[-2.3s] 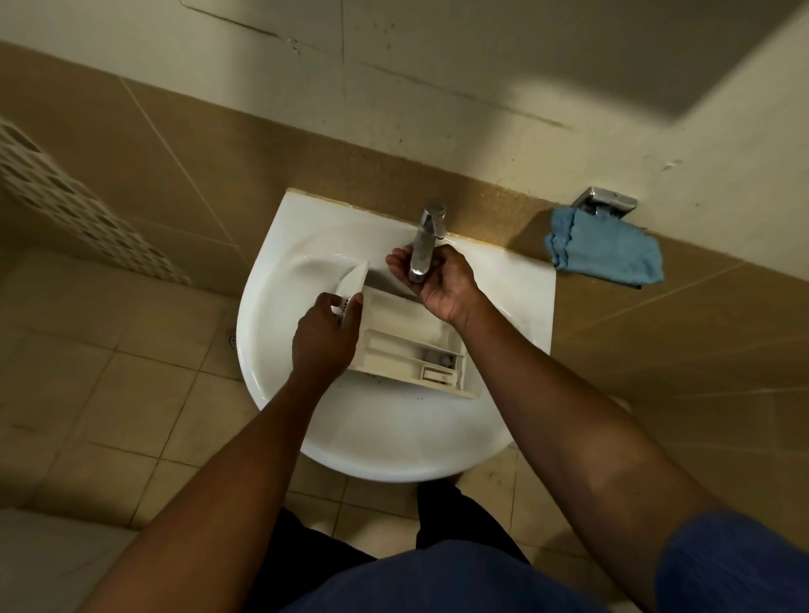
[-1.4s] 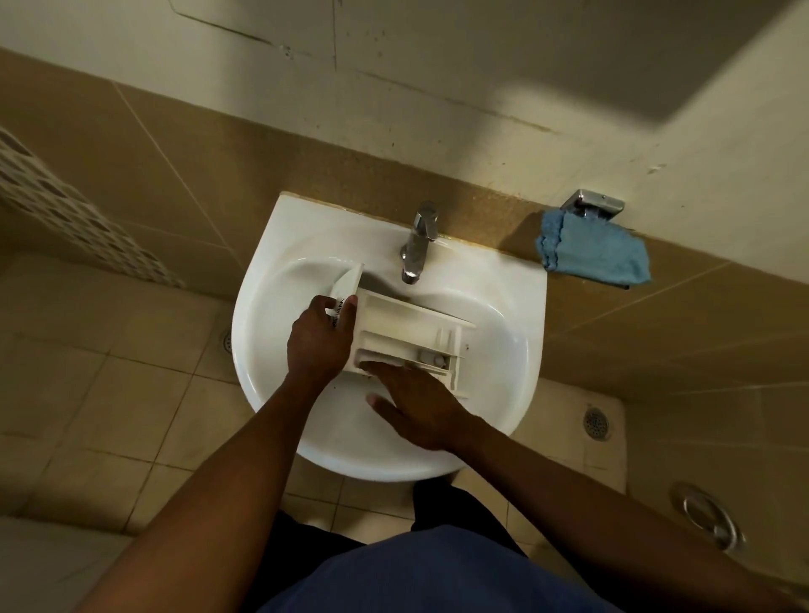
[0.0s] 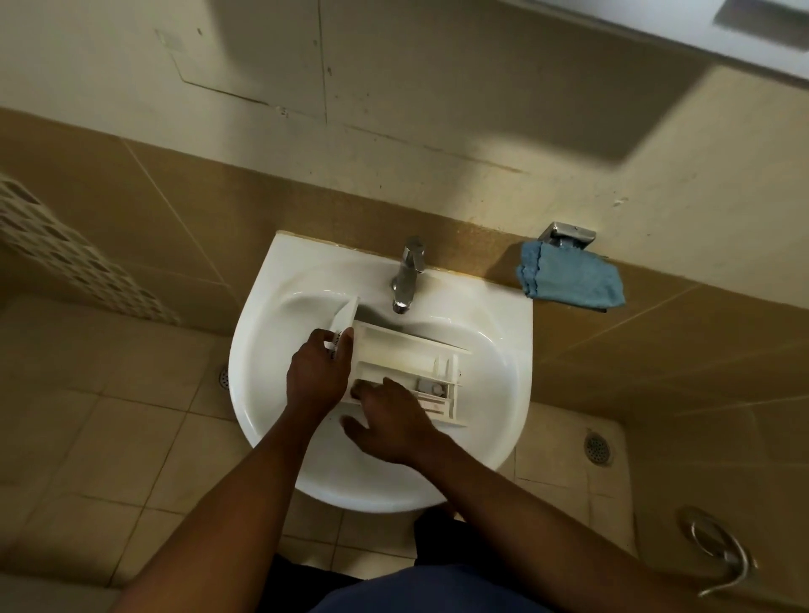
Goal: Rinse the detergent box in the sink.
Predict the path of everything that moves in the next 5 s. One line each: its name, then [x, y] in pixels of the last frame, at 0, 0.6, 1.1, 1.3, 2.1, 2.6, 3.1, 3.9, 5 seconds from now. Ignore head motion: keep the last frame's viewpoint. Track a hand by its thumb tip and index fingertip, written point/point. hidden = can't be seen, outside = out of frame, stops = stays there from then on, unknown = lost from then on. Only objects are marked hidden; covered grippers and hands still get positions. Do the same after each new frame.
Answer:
right hand: [347, 415]/[357, 395] [367, 427]/[367, 395] [418, 294]/[397, 299] [406, 288]/[381, 287] [435, 378]/[424, 392] [435, 418]/[425, 407] [422, 440]/[419, 415] [430, 432]/[419, 408] [414, 305]/[398, 304]

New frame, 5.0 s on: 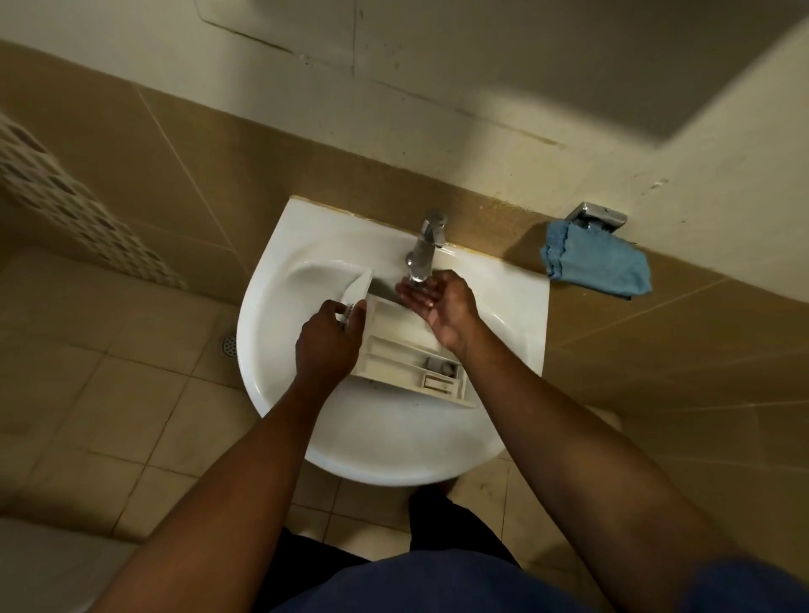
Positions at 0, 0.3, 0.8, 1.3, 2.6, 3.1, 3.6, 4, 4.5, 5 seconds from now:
right hand: [429, 281]/[413, 279] [415, 254]/[390, 259] [427, 280]/[404, 279] [385, 311]/[376, 316] [409, 357]/[426, 346] [414, 347]/[419, 345] [428, 276]/[406, 281] [421, 267]/[396, 262] [448, 320]/[424, 336] [460, 400]/[450, 391]

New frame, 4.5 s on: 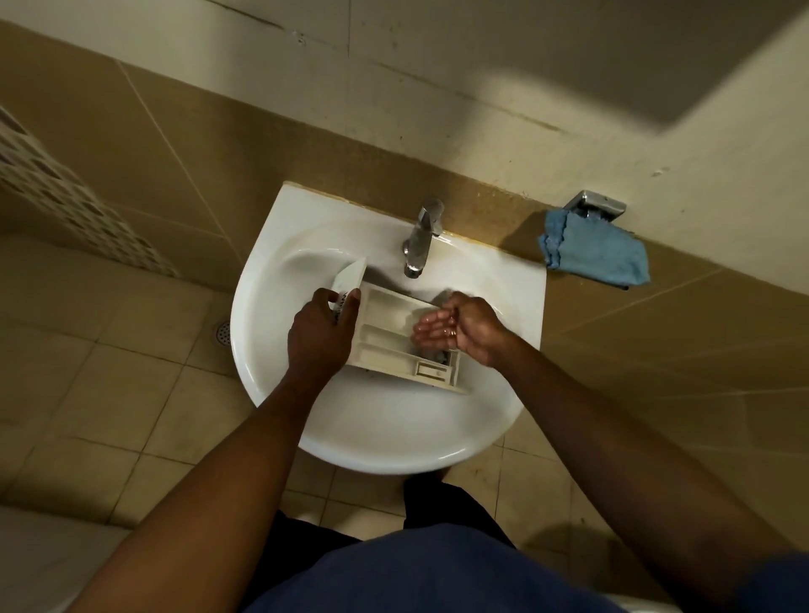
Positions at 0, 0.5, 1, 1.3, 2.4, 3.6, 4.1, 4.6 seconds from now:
white plastic detergent drawer: [397, 335] [399, 334] [400, 335] [400, 331] [398, 334] [401, 335] [399, 339] [391, 352]
left hand: [353, 288]/[337, 297] [354, 288]/[340, 299] [353, 288]/[339, 299] [354, 288]/[340, 299] [353, 287]/[339, 298] [354, 288]/[340, 298] [358, 304]/[343, 327] [344, 350]/[334, 319]
right hand: [444, 309]/[420, 325] [456, 389]/[445, 380] [460, 388]/[459, 388] [402, 410]/[407, 370] [388, 326]/[373, 346] [355, 395]/[359, 355] [474, 330]/[467, 326] [466, 339]/[474, 312]

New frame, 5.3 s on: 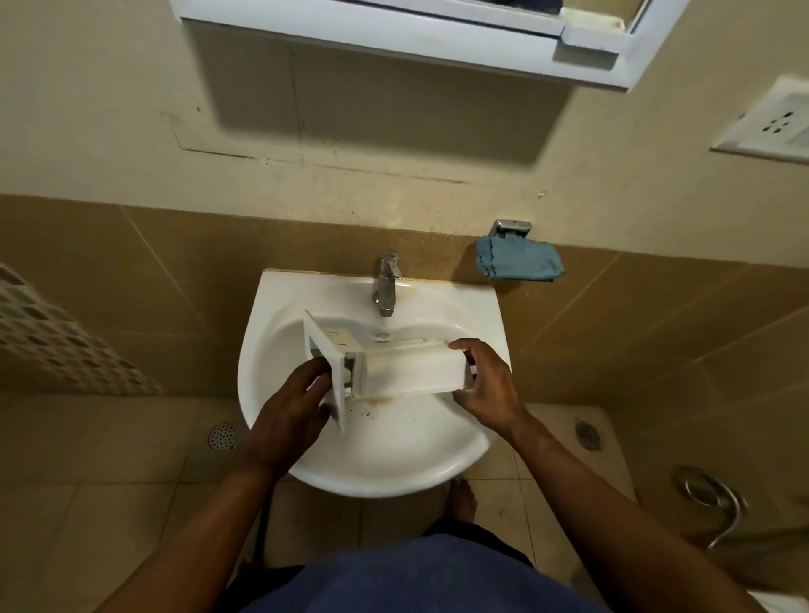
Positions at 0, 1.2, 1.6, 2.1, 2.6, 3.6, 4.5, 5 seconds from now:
white plastic detergent drawer: [396, 372] [363, 357] [362, 355] [363, 356] [359, 357] [365, 359] stops
left hand: [331, 415]/[341, 372] [330, 335]/[307, 327] [336, 330]/[308, 322] [337, 319]/[305, 320] [336, 323]/[306, 322] stops
right hand: [454, 394]/[454, 347] [391, 311]/[379, 314] [383, 296]/[360, 298] [384, 303]/[365, 303] [401, 346]/[380, 357] [377, 383]/[376, 375] [389, 327]/[370, 337] [381, 393]/[379, 373]

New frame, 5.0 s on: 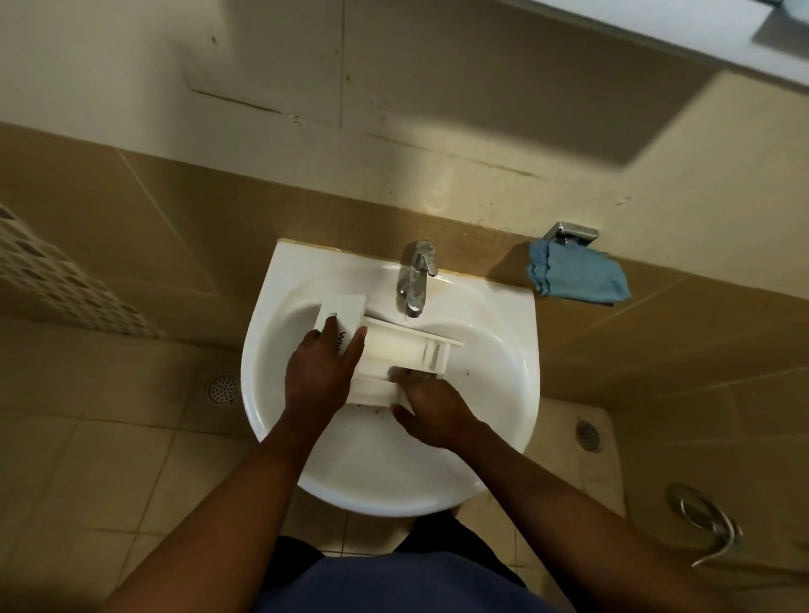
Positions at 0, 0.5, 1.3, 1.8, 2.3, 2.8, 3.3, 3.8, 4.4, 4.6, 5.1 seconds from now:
white plastic detergent drawer: [387, 363] [386, 363] [405, 394] [413, 381] [391, 388] [389, 375] stops
left hand: [358, 327]/[324, 313] [358, 325]/[329, 320] [350, 408]/[343, 364] [351, 431]/[354, 381] [352, 340]/[325, 362] [357, 319]/[324, 352] [366, 322]/[344, 352] [361, 322]/[339, 353] stops
right hand: [396, 399]/[395, 374] [422, 409]/[415, 376] [465, 340]/[455, 349] [479, 335]/[468, 337] [462, 306]/[443, 330] [426, 316]/[407, 312] [416, 297]/[390, 297] [416, 293]/[389, 295] [418, 325]/[394, 336] [417, 350]/[403, 373] [446, 400]/[431, 386]

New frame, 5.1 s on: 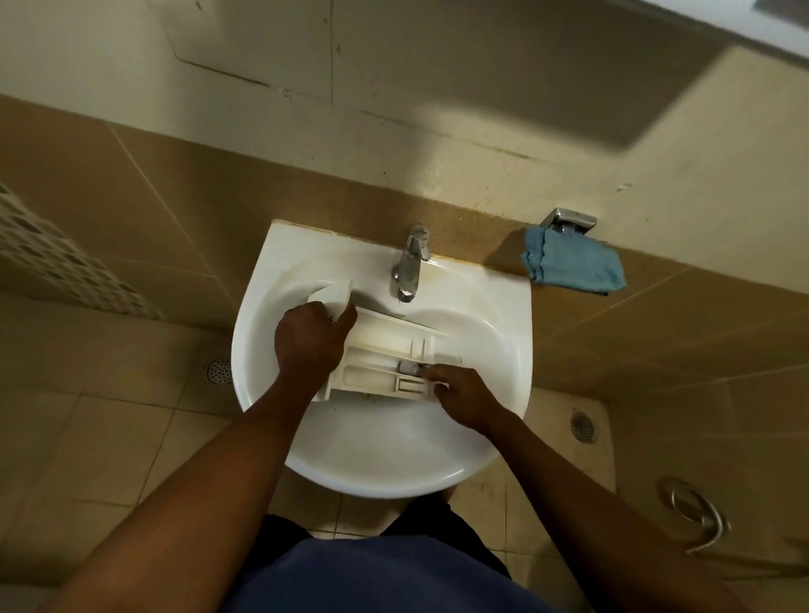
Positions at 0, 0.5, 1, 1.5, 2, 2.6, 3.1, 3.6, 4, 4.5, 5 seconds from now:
white plastic detergent drawer: [377, 354] [378, 357] [386, 363] [397, 359] [405, 358] [406, 355] [391, 347] [394, 351] stops
left hand: [352, 301]/[330, 331] [351, 303]/[329, 330] [355, 333]/[329, 335] [337, 404]/[326, 352] [309, 370]/[323, 346] [333, 324]/[337, 348] [326, 318]/[329, 335] [329, 307]/[328, 321] [328, 297]/[327, 314] [332, 300]/[330, 319] [328, 304]/[330, 322]
right hand: [437, 385]/[423, 372] [431, 404]/[420, 378] [476, 333]/[475, 338] [452, 351]/[452, 343] [464, 351]/[466, 335] [464, 346]/[458, 326] [431, 275]/[420, 285] [422, 292]/[397, 300] [370, 365]/[353, 346] [385, 410]/[369, 371] [411, 403]/[402, 374]

